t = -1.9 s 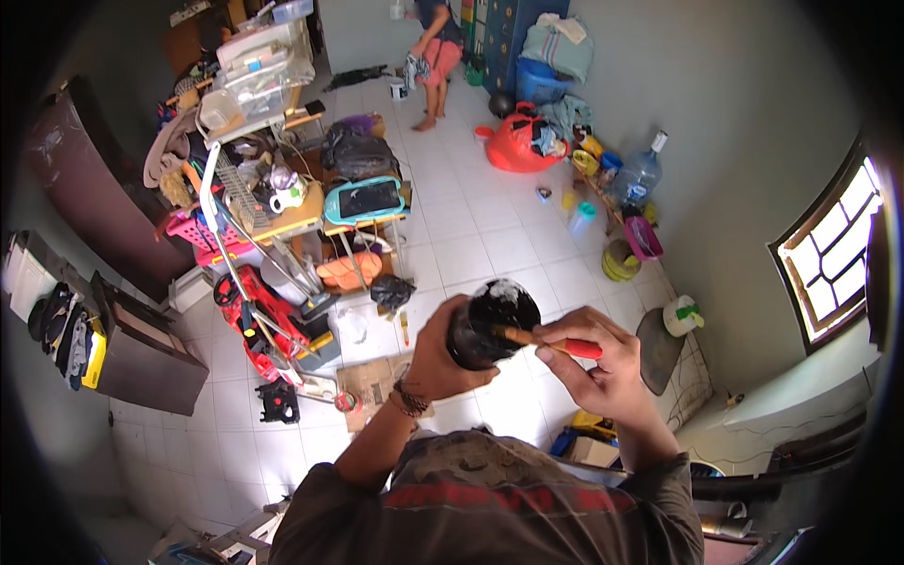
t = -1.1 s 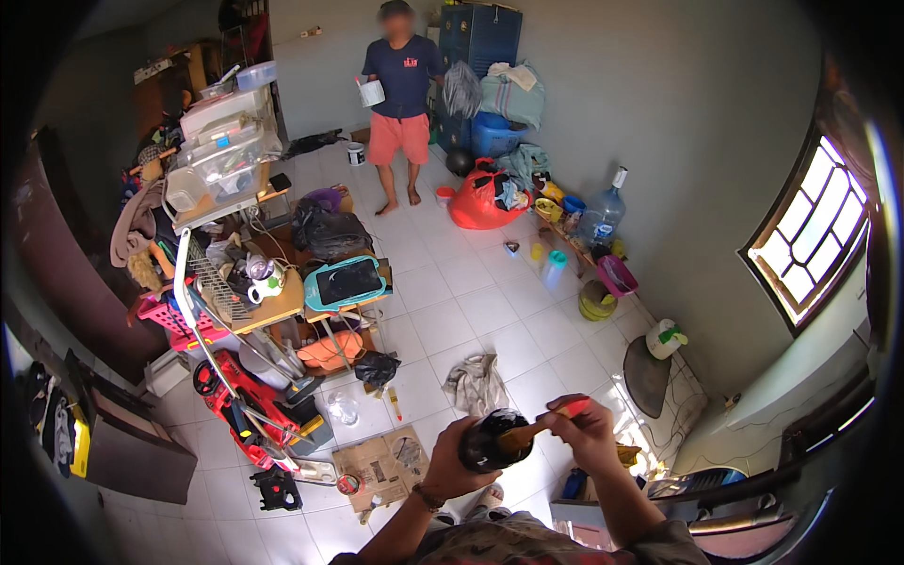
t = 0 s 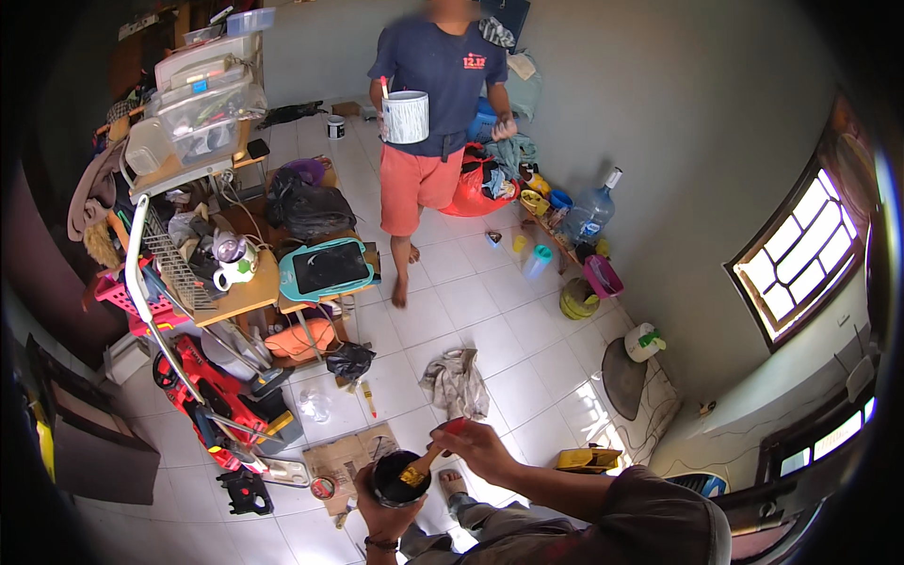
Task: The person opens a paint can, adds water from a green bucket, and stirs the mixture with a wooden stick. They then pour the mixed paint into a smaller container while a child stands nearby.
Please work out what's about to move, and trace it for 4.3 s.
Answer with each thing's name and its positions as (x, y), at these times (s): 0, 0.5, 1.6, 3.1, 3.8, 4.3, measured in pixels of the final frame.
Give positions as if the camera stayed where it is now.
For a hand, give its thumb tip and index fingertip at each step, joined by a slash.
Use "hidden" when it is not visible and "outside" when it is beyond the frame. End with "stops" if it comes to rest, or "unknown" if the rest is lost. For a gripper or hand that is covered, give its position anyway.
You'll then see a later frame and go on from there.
small black paint can: (398, 479) (404, 485) (358, 484) stops
red-handled paintbrush with gold ferrule: (431, 455) (432, 462) (356, 472) (365, 464) (359, 485) (359, 480)
left hand: (429, 496)/(374, 464) (418, 493)/(377, 477) (367, 484)/(344, 485) (380, 502)/(351, 501) (405, 527)/(385, 529) (405, 530)/(383, 531)
right hand: (437, 436)/(432, 437) (431, 443)/(428, 444) (350, 473)/(351, 469) (359, 456)/(360, 455) (358, 489)/(352, 484) (358, 481)/(355, 476)

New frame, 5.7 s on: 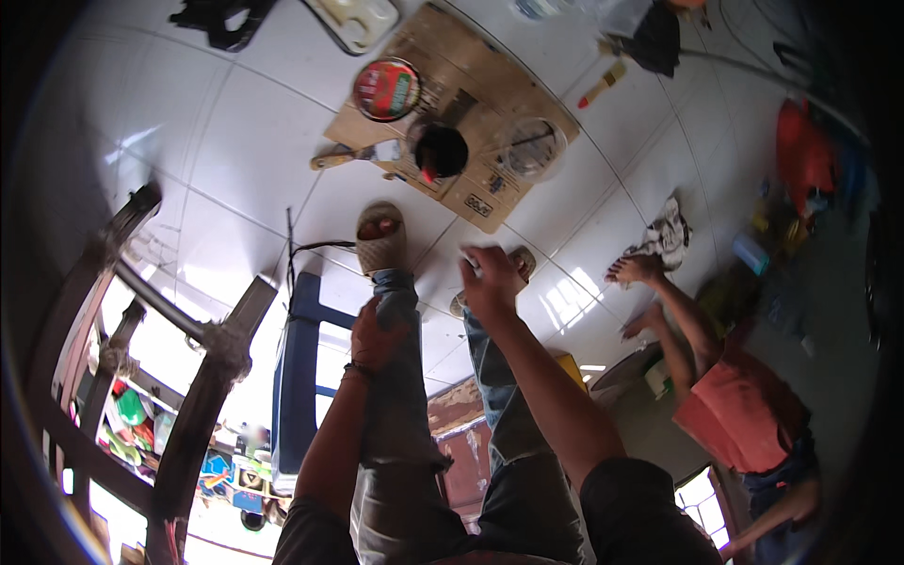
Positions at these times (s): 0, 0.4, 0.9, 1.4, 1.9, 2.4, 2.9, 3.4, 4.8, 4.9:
blue plastic stool: (304, 370) (304, 370) (349, 391) (348, 385) (340, 403) stops
left hand: (406, 326)/(379, 296) (398, 445)/(361, 418) (398, 457)/(389, 464) (367, 471)/(362, 473) (383, 497)/(388, 488) (336, 532)/(340, 525) (223, 534)/(228, 527) (176, 517)/(182, 516) (198, 413)/(199, 407) (202, 408)/(203, 403)
right hand: (461, 264)/(464, 250) (603, 351)/(603, 340) (437, 414)/(435, 386) (363, 416)/(372, 372) (340, 459)/(329, 452) (300, 519)/(295, 509) (199, 503)/(195, 500) (147, 492)/(140, 487) (194, 441)/(195, 437) (210, 445)/(210, 441)

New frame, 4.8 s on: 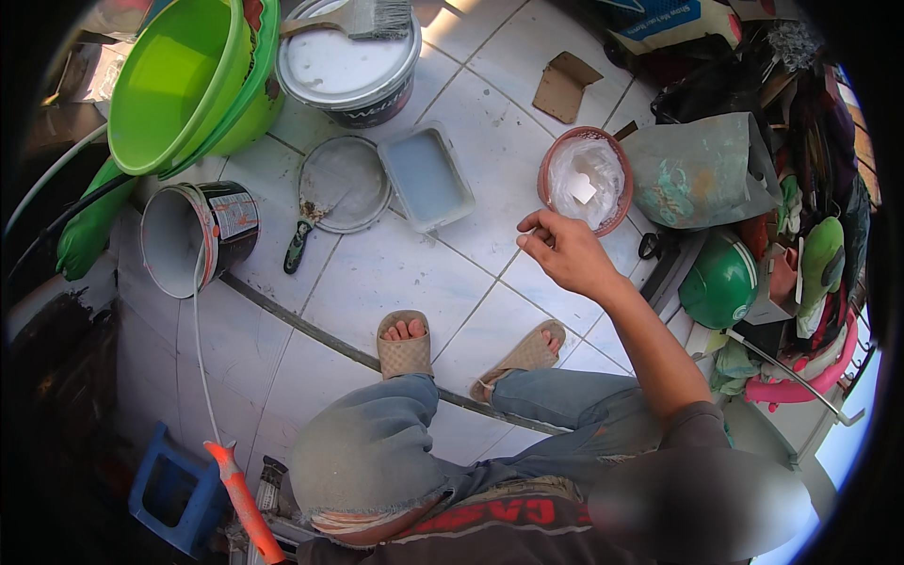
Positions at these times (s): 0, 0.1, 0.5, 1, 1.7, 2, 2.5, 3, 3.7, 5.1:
bucket of grey paint: (353, 73) (353, 73) (348, 70) (397, 69) (431, 90) (442, 82) (433, 81) stops
white paint bucket lid: (347, 51) (347, 51) (339, 49) (392, 49) (430, 75) (441, 69) (436, 70) (408, 31) (357, 224) (346, 305)
wide grey-stained paintbrush: (353, 18) (353, 18) (353, 18) (353, 18) (419, 17) (599, 66) (537, 45) (537, 45) (537, 45) (548, 43)
left hand: (332, 445)/(331, 440) (329, 435)/(329, 430) (361, 395)/(363, 388) (378, 197)/(369, 184) (388, 86)/(359, 60) (405, 80)/(370, 56) (395, 61)/(374, 52) (347, 43)/(356, 40) (298, 239)/(296, 225) (302, 340)/(293, 324)
right hand: (524, 241)/(526, 230) (478, 168)/(481, 160) (392, 56)/(400, 65) (456, 58)/(456, 66) (431, 30)/(450, 15) (600, 42)/(616, 51) (497, 57)/(505, 70) outside (434, 214)/(427, 208) (530, 44)/(554, 40)

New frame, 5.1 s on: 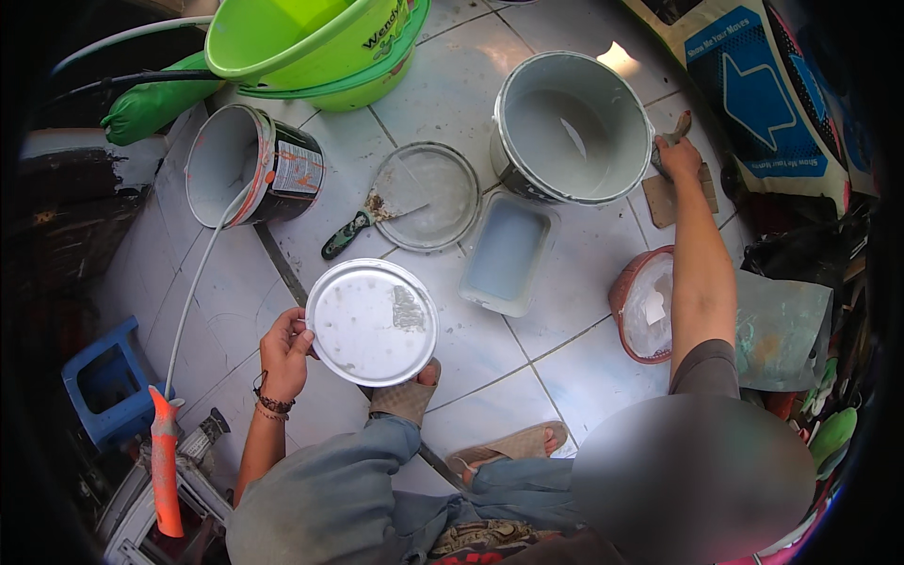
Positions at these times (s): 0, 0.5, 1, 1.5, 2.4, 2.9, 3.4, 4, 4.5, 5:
white paint bucket lid: (371, 322) (395, 245) (418, 201) stops
wide grey-stained paintbrush: (674, 144) (659, 158) (661, 204) (423, 183) stops
left hand: (308, 332)/(307, 311) (336, 260)/(334, 248) (362, 214)/(355, 206) (302, 218)/(330, 209) (346, 319)/(329, 297) (646, 262)/(673, 250) (631, 208)/(645, 208) (637, 203)/(648, 207) (741, 330)/(764, 308) (789, 407)/(795, 399)
right hand: (657, 138)/(679, 143) (648, 149)/(679, 151) (684, 227)/(668, 180) (407, 201)/(448, 166) (539, 400)/(534, 378) (654, 412)/(664, 400) (608, 496)/(617, 481) (600, 497)/(611, 479) (727, 437)/(737, 413) (836, 338)/(785, 264)

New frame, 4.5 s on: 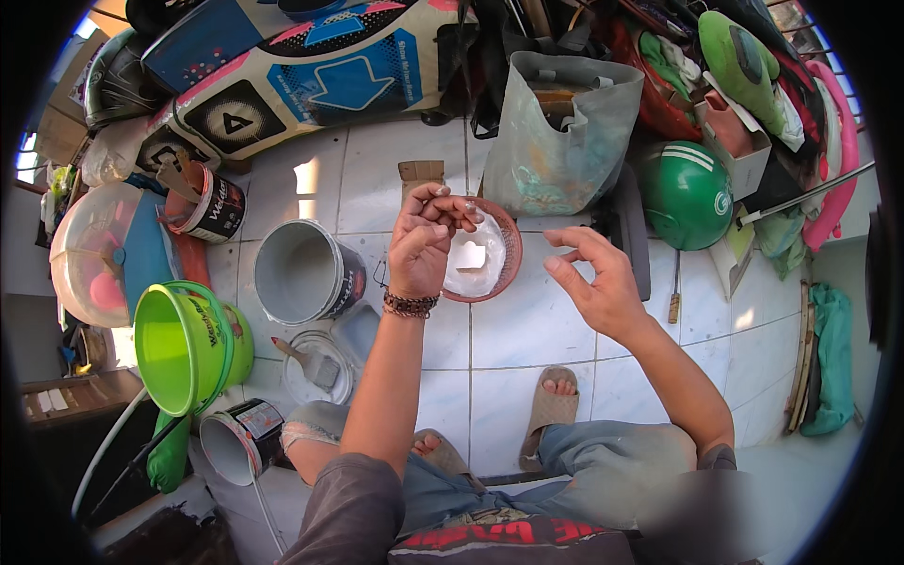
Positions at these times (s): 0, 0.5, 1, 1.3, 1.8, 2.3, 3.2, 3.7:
long wooden stick: (181, 169) (181, 169) (181, 169) (181, 169) (181, 169) (236, 166) (180, 277) (177, 271)
left hand: (437, 232)/(445, 189) (328, 317)/(401, 258) (313, 371)/(321, 267) (295, 337)/(311, 279) (214, 345)/(219, 351) (208, 310)/(227, 334) (186, 372)/(195, 378) (172, 397)/(181, 401)
right hand: (551, 266)/(550, 236) (434, 138)/(394, 171) (248, 299)/(257, 248) (282, 278)/(289, 260) (200, 194)/(242, 130) (297, 94)/(306, 98) (190, 214)/(212, 193) (199, 253)/(201, 237)

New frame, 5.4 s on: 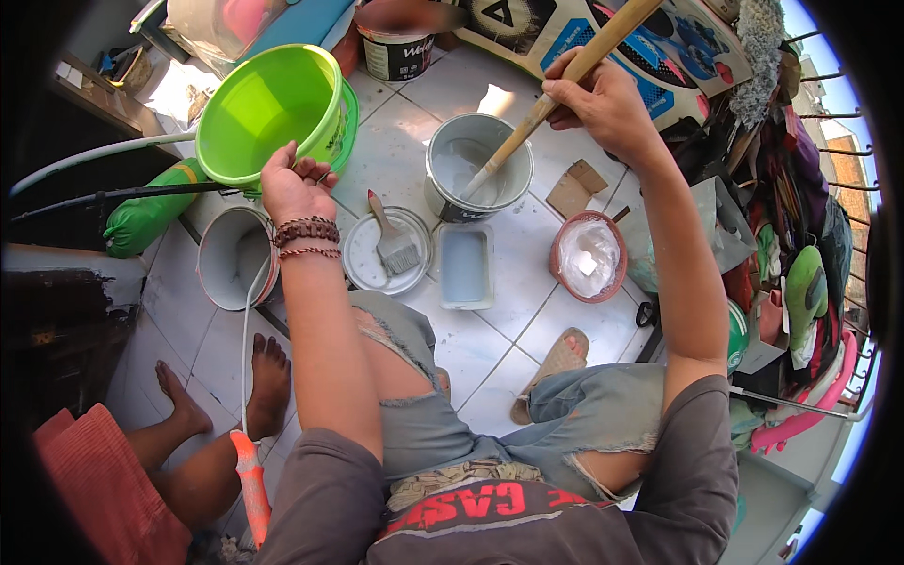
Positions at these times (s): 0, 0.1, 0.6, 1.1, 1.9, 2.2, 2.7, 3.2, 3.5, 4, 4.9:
long wooden stick: (558, 92) (564, 83) (540, 84) (565, 95) (610, 94) (627, 86) (644, 109) (644, 113) (639, 111) (636, 105) (632, 102)
lime green bucket: (271, 117) (271, 117) (271, 117) (271, 117) (276, 113) (315, 103) (382, 79) (398, 79) (396, 80) (402, 80) (412, 81)
left hand: (292, 142)/(299, 150) (268, 152)/(276, 158) (251, 155)/(257, 164) (263, 155)/(260, 171) (239, 163)/(233, 163) (259, 140)/(253, 135) (298, 93)/(300, 87) (312, 79)/(311, 60) (312, 78)/(311, 54) (323, 71)/(321, 43) (338, 69)/(338, 37)
right hand: (552, 78)/(557, 76) (556, 71)/(561, 69) (558, 57)/(560, 58) (560, 69)/(566, 65) (598, 85)/(596, 84) (613, 84)/(612, 83) (621, 105)/(620, 105) (631, 105)/(627, 102) (629, 102)/(626, 99) (624, 98)/(621, 95) (621, 96)/(618, 94)

